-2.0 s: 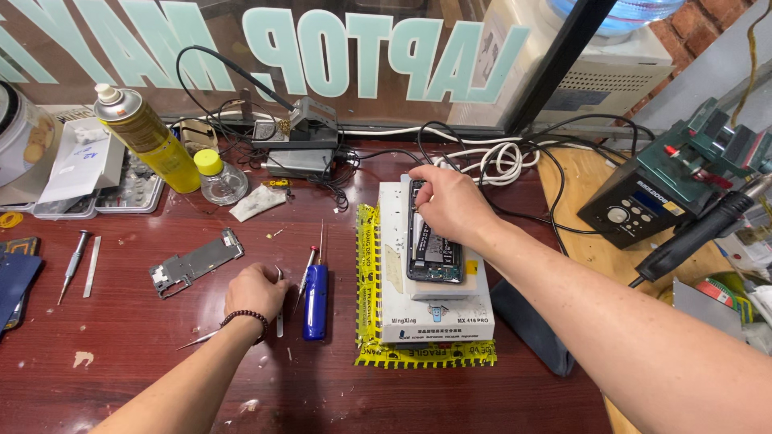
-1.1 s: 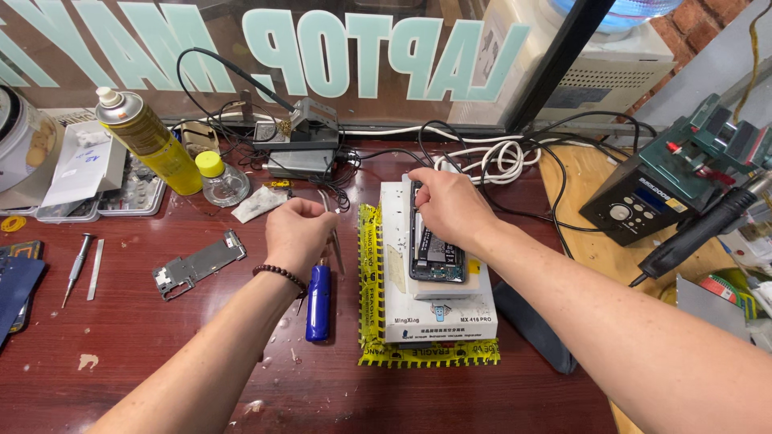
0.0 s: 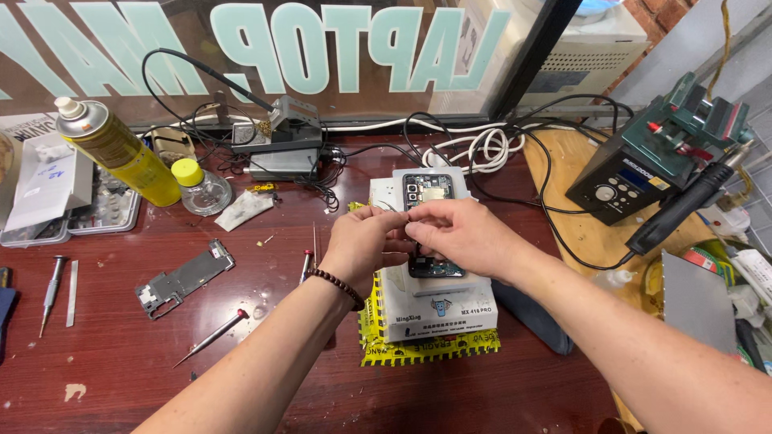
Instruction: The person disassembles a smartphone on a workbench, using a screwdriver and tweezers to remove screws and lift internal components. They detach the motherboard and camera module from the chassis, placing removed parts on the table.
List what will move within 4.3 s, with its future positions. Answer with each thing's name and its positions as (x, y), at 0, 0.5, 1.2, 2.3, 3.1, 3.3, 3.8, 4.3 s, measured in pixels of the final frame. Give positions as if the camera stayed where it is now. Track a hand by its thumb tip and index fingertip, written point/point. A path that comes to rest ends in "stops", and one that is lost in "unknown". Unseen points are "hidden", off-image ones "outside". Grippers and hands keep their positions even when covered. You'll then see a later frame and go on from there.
curved metal tweezers: (396, 217) (440, 200) hidden hidden (471, 205) (466, 203) (452, 223) (456, 259)
left hand: (404, 215)/(392, 222) (404, 218)/(391, 213) (398, 212)/(383, 192) (402, 217)/(388, 203) (375, 242)/(371, 240) (389, 245)/(382, 245) (397, 251)/(389, 250) (407, 263)/(384, 229)
right hand: (413, 232)/(404, 227) (441, 199)/(438, 194) (426, 204)/(423, 200) (424, 209)/(421, 205) (477, 217)/(469, 217) (464, 221)/(458, 213) (459, 237)/(452, 229) (461, 272)/(451, 257)

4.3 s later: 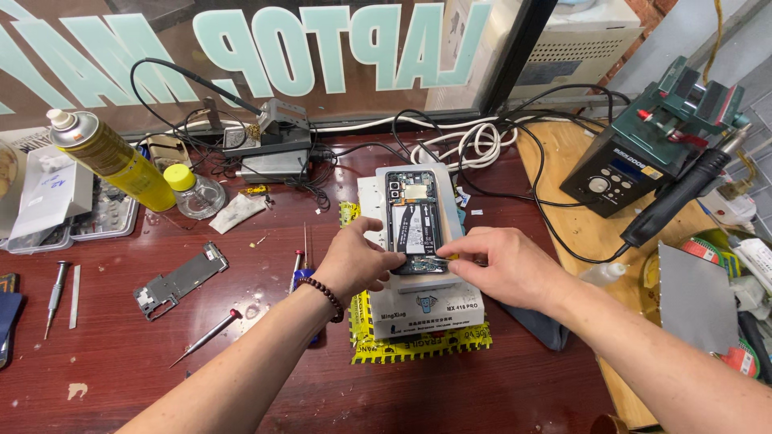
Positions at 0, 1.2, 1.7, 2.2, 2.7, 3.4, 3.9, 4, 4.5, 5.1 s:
curved metal tweezers: (451, 256) (455, 260) (451, 260) (446, 236) (410, 256) (402, 262) (413, 241) (414, 248) (394, 265) (358, 214)
left hand: (402, 260)/(381, 227) (396, 258)/(378, 228) (397, 256)/(378, 226) (388, 254)/(385, 255) (368, 254)/(368, 246) (364, 258)/(365, 256) (366, 260)/(366, 258) (367, 260)/(368, 258) (370, 260)/(372, 255) (344, 230)/(360, 205)
right hand: (455, 268)/(445, 254) (446, 267)/(437, 257) (447, 264)/(437, 255) (435, 246)/(434, 233) (412, 262)/(399, 250) (417, 264)/(402, 258) (419, 249)/(411, 242) (418, 257)/(412, 248) (415, 266)/(413, 255) (352, 225)/(351, 212)

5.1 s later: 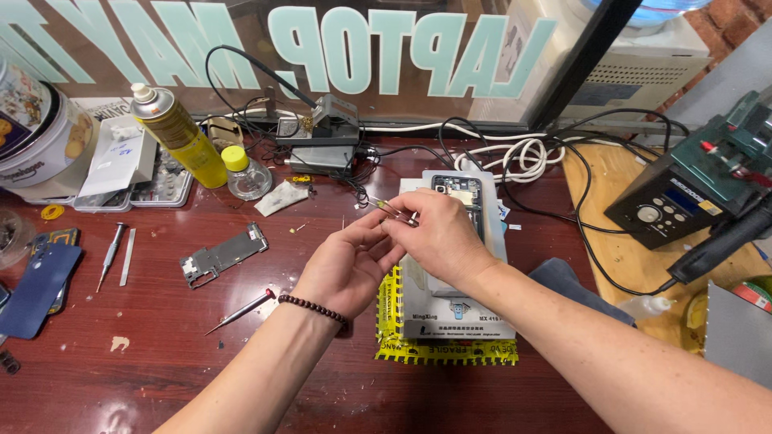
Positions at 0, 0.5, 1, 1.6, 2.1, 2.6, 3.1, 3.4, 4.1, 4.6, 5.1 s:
curved metal tweezers: (397, 213) (336, 253) (324, 281) (287, 271) stops
silver precision screwdriver with red cap: (242, 312) (242, 312) (242, 312) (242, 312) (343, 232) (505, 225) (524, 252) (521, 250) (522, 250) (501, 249) (487, 242)
left hand: (378, 228)/(395, 206) (260, 257)/(255, 247) (265, 267)/(261, 265) (252, 282)/(250, 277) (343, 244)/(349, 236) (438, 241)/(441, 234) (453, 266)/(435, 218) (461, 264)/(452, 238) (458, 265)/(447, 239) (458, 259)/(450, 236) (454, 259)/(454, 248)
right hand: (387, 224)/(387, 211) (332, 247)/(336, 245) (326, 273)/(336, 276) (349, 197)/(346, 197) (487, 189)/(480, 191) (488, 192)/(489, 190) (493, 225)/(501, 202) (496, 225)/(503, 203) (496, 226)/(502, 203) (472, 225)/(488, 218) (457, 233)/(462, 215)

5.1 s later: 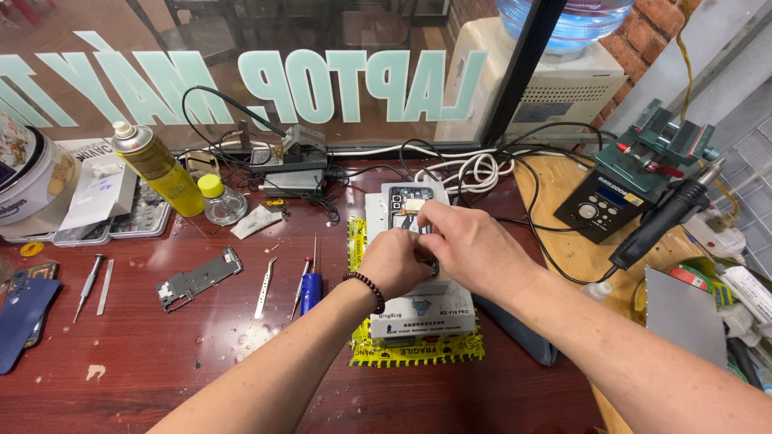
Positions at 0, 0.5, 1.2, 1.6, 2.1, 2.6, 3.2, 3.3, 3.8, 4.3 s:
silver precision screwdriver with red cap: (427, 231) (436, 226) (433, 230) (441, 230) (447, 236) (441, 234) (435, 233) (433, 233) (443, 232) (452, 231)
right hand: (421, 240)/(424, 224) (431, 239)/(433, 221) (436, 239)/(431, 218) (439, 232)/(440, 211) (439, 230)/(446, 214) (426, 236)/(424, 224) (434, 232)/(422, 220) (430, 233)/(421, 220) (437, 238)/(421, 225) (445, 231)/(432, 215)

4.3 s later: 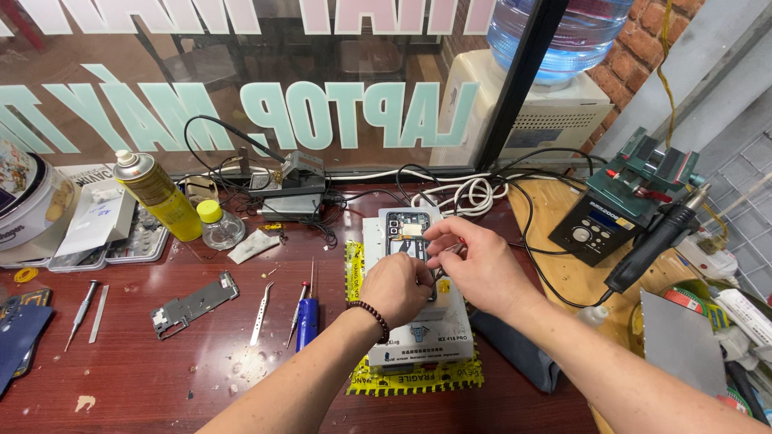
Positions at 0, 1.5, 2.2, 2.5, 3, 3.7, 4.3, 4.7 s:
silver precision screwdriver with red cap: (449, 254) (470, 250) (476, 241) (474, 243) (480, 243) (452, 257) (443, 266) (442, 264)
left hand: (423, 290)/(426, 289) (405, 256)/(403, 251) (370, 278)/(363, 264) (366, 248)/(362, 236) (371, 242)/(369, 234) (378, 254)/(367, 246) (407, 287)/(382, 266) (403, 287)/(377, 262)
right hand: (442, 254)/(429, 238) (462, 237)/(460, 220) (468, 230)/(464, 212) (470, 229)/(468, 211) (473, 226)/(472, 211) (443, 245)/(435, 230) (434, 253)/(427, 240) (430, 259)/(421, 241)

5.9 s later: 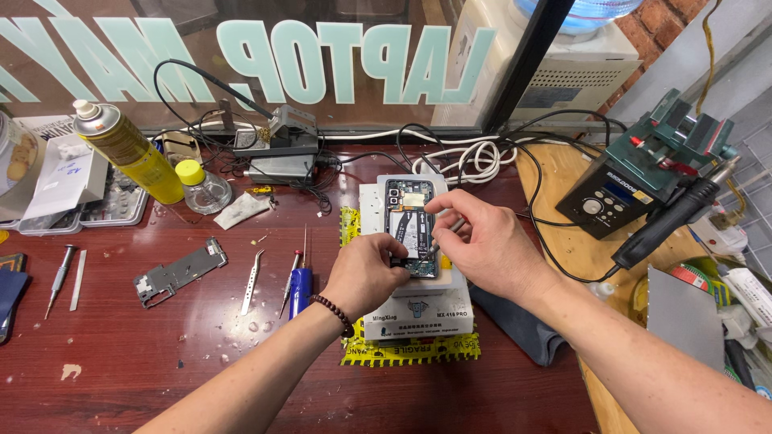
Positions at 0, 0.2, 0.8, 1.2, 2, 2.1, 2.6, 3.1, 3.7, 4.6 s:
silver precision screwdriver with red cap: (449, 235) (450, 235) (449, 235) hidden hidden hidden hidden (441, 229) (450, 225) (482, 217)
left hand: (405, 275)/(402, 258) (406, 274)/(402, 258) (405, 273)/(401, 256) (404, 269)/(402, 252) (408, 267)/(408, 253) (410, 267)/(409, 253) (408, 264)/(413, 257) (408, 265)/(411, 258) (404, 262)/(409, 257) (430, 265)/(430, 255)
right hand: (438, 231)/(433, 211) (438, 231)/(432, 212) (438, 231)/(433, 211) (420, 237)/(424, 219) (422, 236)/(419, 220) (426, 229)/(425, 215) (419, 233)/(411, 223) (436, 226)/(422, 216) (442, 222)/(430, 212) (478, 208)/(473, 195)

